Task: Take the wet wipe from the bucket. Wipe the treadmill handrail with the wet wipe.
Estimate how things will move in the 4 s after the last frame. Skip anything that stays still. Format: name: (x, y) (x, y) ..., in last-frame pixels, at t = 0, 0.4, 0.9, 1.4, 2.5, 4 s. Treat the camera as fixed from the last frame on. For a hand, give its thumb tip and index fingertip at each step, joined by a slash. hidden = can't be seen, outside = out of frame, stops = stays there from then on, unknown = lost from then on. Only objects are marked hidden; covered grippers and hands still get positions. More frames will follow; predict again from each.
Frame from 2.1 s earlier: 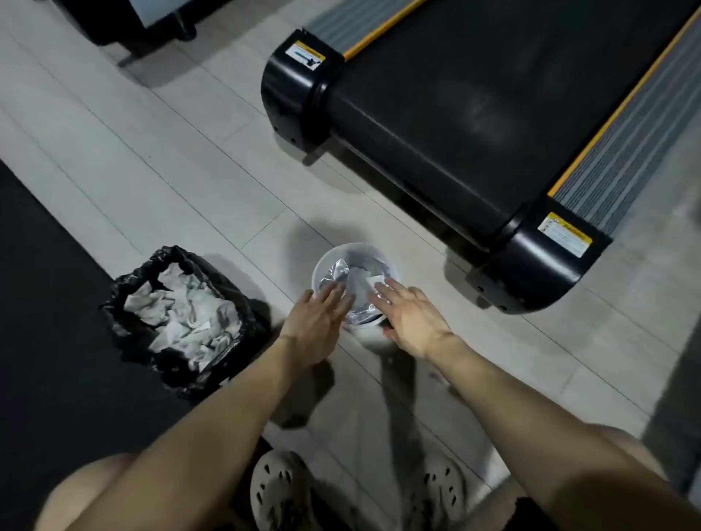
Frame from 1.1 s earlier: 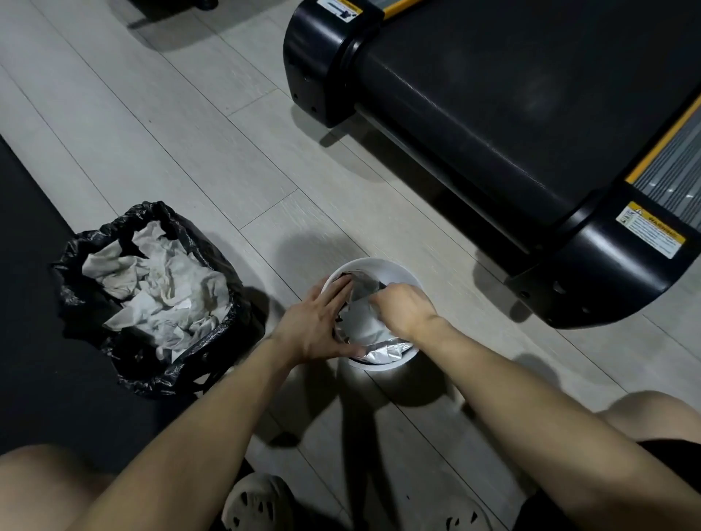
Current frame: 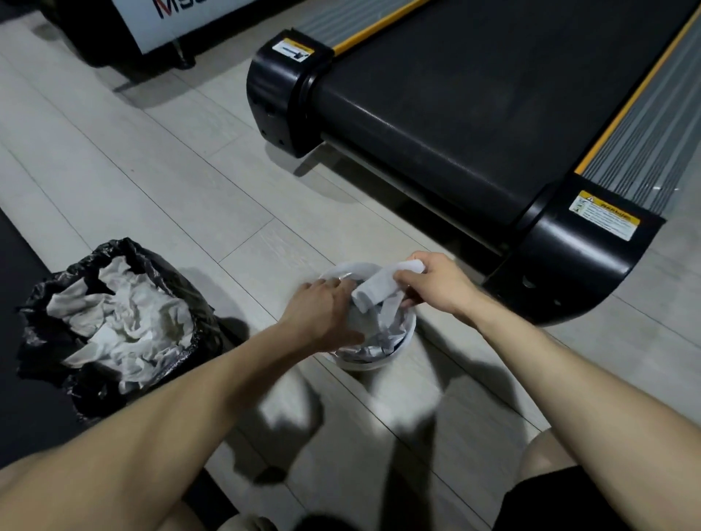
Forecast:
white wet wipe: (383, 287) (399, 278) (380, 299) hidden hidden hidden
left hand: (361, 335)/(357, 286) (381, 273)/(379, 268) (382, 275)/(370, 284) (366, 178)/(319, 192) unknown
right hand: (395, 275)/(401, 281) (418, 258)/(420, 259) (406, 298)/(411, 241) (554, 316)/outside unknown

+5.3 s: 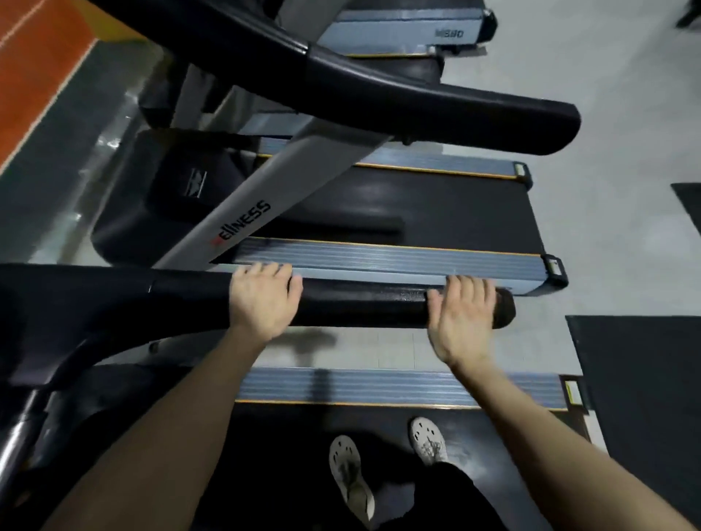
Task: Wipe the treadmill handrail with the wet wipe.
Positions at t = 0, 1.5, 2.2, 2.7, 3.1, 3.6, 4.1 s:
white wet wipe: hidden hidden (344, 286) (353, 284) (221, 286) (102, 290) (93, 269)
left hand: (291, 274)/(278, 286) (280, 267)/(270, 281) (214, 265)/(208, 279) (161, 263)/(147, 271) (141, 265)/(136, 280) (40, 252)/(45, 267) (34, 252)/(49, 269)
right hand: (434, 289)/(454, 285) (497, 286)/(493, 291) (346, 288)/(358, 278) (352, 293)/(364, 274) (225, 290)/(228, 260) (99, 280)/(107, 248) (97, 292)/(100, 255)

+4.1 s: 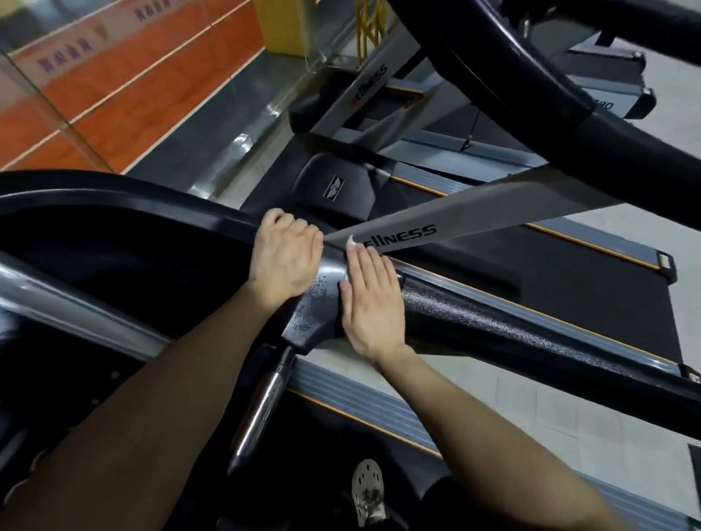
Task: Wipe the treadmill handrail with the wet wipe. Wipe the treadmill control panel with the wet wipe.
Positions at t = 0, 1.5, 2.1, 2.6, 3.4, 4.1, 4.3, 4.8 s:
white wet wipe: (352, 257) (294, 294) (286, 252) (348, 285) (422, 300) (625, 367) (698, 397) (561, 332)
left hand: (313, 229)/(303, 245) (237, 234)/(208, 192) (235, 232)/(204, 192) (245, 260)/(232, 217) (358, 298)/(342, 264) (553, 354)/(530, 316) (554, 357)/(531, 318) (473, 352)/(463, 331)
right hand: (350, 279)/(360, 246) (287, 326)/(276, 285) (285, 263)/(296, 221) (335, 314)/(340, 273) (414, 330)/(419, 292) (645, 402)/(633, 353) outside (572, 343)/(556, 332)

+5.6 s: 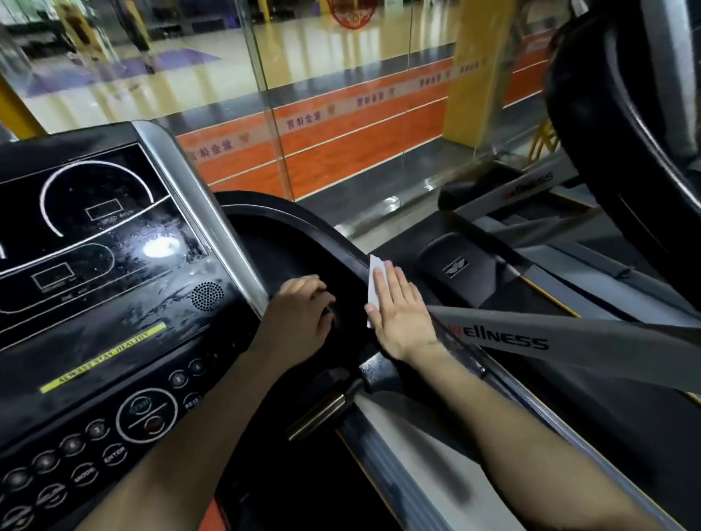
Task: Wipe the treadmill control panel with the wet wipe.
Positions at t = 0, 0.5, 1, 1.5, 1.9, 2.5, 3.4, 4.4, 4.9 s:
white wet wipe: (376, 287) (395, 304) (346, 246) (344, 253) (322, 232) (282, 212) (301, 228) (410, 315) (302, 224)
left hand: (326, 315)/(328, 302) (308, 225)/(292, 193) (306, 225)/(288, 194) (287, 227)/(283, 201) (238, 197)/(226, 190) (205, 162)/(202, 155) (206, 158)/(176, 128) (286, 252)/(271, 223) (238, 247)/(232, 204)
right hand: (374, 304)/(385, 271) (395, 309)/(402, 284) (357, 285)/(353, 246) (340, 275)/(356, 243) (307, 249)/(332, 220) (283, 230)/(285, 195) (310, 225)/(311, 200) (407, 324)/(429, 300) (312, 223)/(307, 210)

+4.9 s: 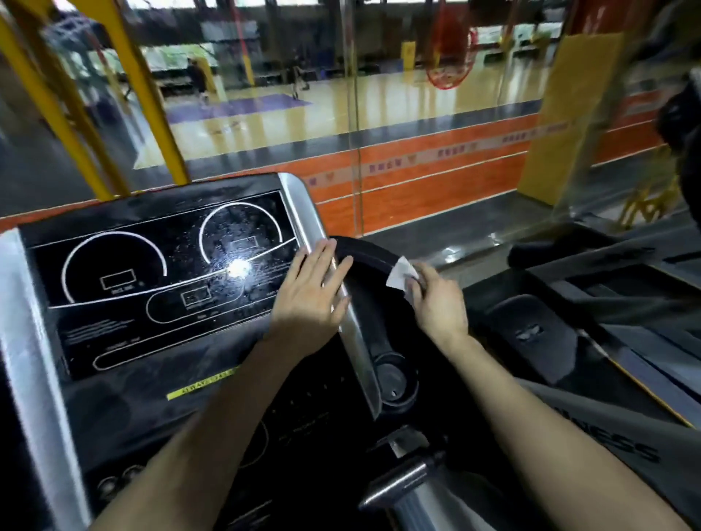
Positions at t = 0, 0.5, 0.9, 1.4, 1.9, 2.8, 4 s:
white wet wipe: (402, 276) (333, 278) (280, 198) (259, 262) (232, 320) (243, 194) (4, 249)
left hand: (343, 291)/(345, 251) (303, 313)/(257, 231) (305, 313)/(247, 231) (265, 322)/(204, 235) (236, 351)/(177, 251) (182, 375)/(134, 275) (5, 343)/outside
right hand: (413, 277)/(408, 263) (329, 324)/(328, 282) (275, 237)/(269, 202) (269, 309)/(247, 271) (257, 379)/(221, 339) (228, 234)/(225, 194) (4, 287)/outside

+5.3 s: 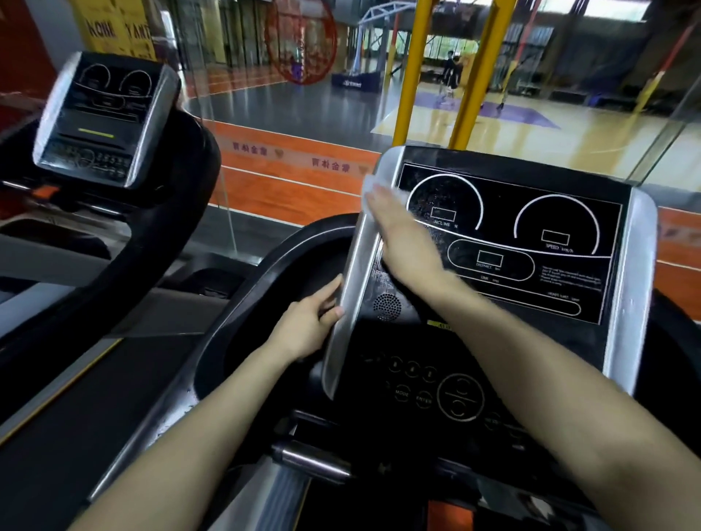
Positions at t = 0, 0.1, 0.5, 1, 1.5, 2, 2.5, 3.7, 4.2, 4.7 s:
white wet wipe: (373, 194) (336, 281) (355, 298) (415, 276) (470, 319) (500, 316) (545, 342) (539, 342) (596, 331) (582, 369)
left hand: (343, 309)/(341, 273) (344, 309)/(347, 281) (342, 308)/(345, 279) (341, 309)/(342, 282) (341, 309)/(340, 270) (330, 312)/(338, 270) (409, 358)/(406, 322) (441, 341)/(419, 334) (496, 362)/(483, 364) (494, 360)/(482, 362)
right hand: (397, 237)/(370, 190) (341, 301)/(318, 286) (375, 309)/(357, 313) (422, 296)/(418, 287) (466, 327)/(461, 321) (511, 333)/(505, 315) (553, 363)/(538, 357) (550, 367)/(525, 354) (610, 358)/(606, 351) (592, 410)/(590, 390)

